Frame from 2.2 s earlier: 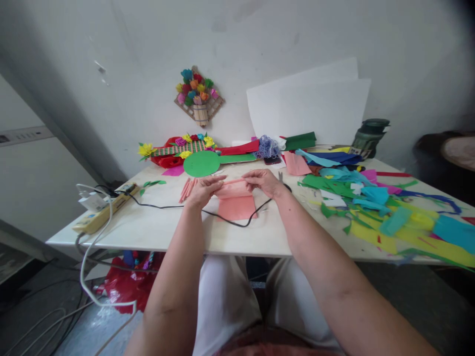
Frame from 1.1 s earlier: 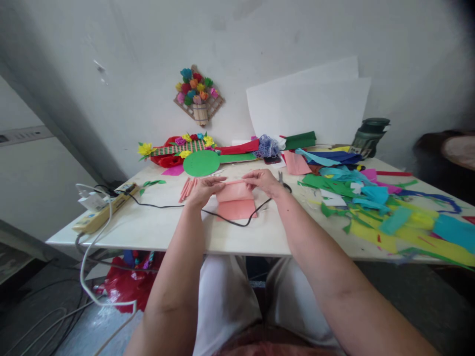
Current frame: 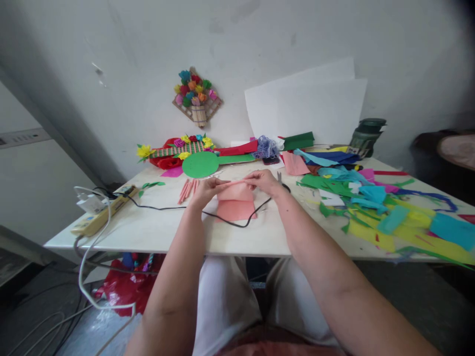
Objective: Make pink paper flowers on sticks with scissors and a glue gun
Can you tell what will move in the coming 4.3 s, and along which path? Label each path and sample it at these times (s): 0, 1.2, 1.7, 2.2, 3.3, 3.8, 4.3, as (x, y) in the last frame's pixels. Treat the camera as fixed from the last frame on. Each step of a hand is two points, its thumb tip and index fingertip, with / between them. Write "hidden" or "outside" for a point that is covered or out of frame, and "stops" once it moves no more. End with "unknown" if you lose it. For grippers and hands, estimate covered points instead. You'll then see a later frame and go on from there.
pink crepe paper sheet: (235, 200) (236, 198) (237, 198) (238, 199) (238, 203) (237, 195) (232, 190)
left hand: (228, 186)/(226, 186) (223, 185)/(227, 179) (222, 186)/(225, 178) (224, 188)/(226, 182) (231, 192)/(231, 195) (227, 184)/(223, 190) (215, 177)/(215, 182)
right hand: (242, 182)/(244, 181) (243, 181)/(242, 180) (245, 177)/(243, 178) (244, 178)/(245, 177) (240, 185)/(241, 181) (239, 183)/(238, 176) (242, 191)/(250, 190)

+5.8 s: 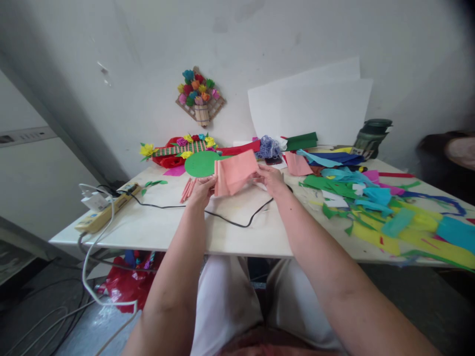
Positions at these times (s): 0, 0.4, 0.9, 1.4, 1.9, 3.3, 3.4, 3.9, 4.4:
pink crepe paper sheet: (236, 173) (230, 183) (232, 180) (226, 182) (235, 183) stops
white patterned glue gun: (256, 184) (256, 179) (257, 179) (266, 163) (269, 158) (252, 167) (252, 168) (249, 170) (249, 171)
right hand: (255, 170)/(255, 168) (260, 180)/(258, 177) (263, 186)/(260, 180) (267, 173)/(271, 160) (257, 165)/(258, 164) (244, 174)/(246, 180) (244, 175)/(245, 181) (241, 178)/(247, 184) (241, 179)/(248, 185)

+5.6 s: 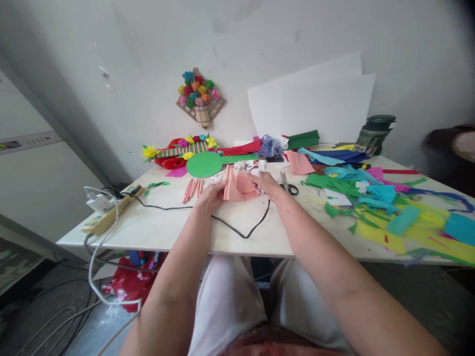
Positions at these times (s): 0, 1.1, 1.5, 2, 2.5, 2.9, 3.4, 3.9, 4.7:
pink crepe paper sheet: (238, 186) (236, 185) (235, 186) (233, 187) (232, 187) (231, 187) (229, 187) (228, 187) (225, 185)
white patterned glue gun: (254, 168) (249, 172) (248, 173) (247, 174) (246, 175) (245, 176) (244, 178) (244, 180) (243, 182)
left hand: (228, 181)/(228, 181) (224, 179)/(224, 178) (223, 178)/(224, 178) (223, 177)/(224, 176) (221, 177)/(223, 176) (221, 176)/(222, 176) stops
right hand: (244, 174)/(254, 182) (241, 179)/(249, 186) (241, 180)/(249, 186) (240, 181)/(248, 188) (238, 183)/(247, 189) (237, 185)/(246, 191) (236, 188)/(245, 191) (236, 190)/(244, 192) (236, 195)/(243, 194)

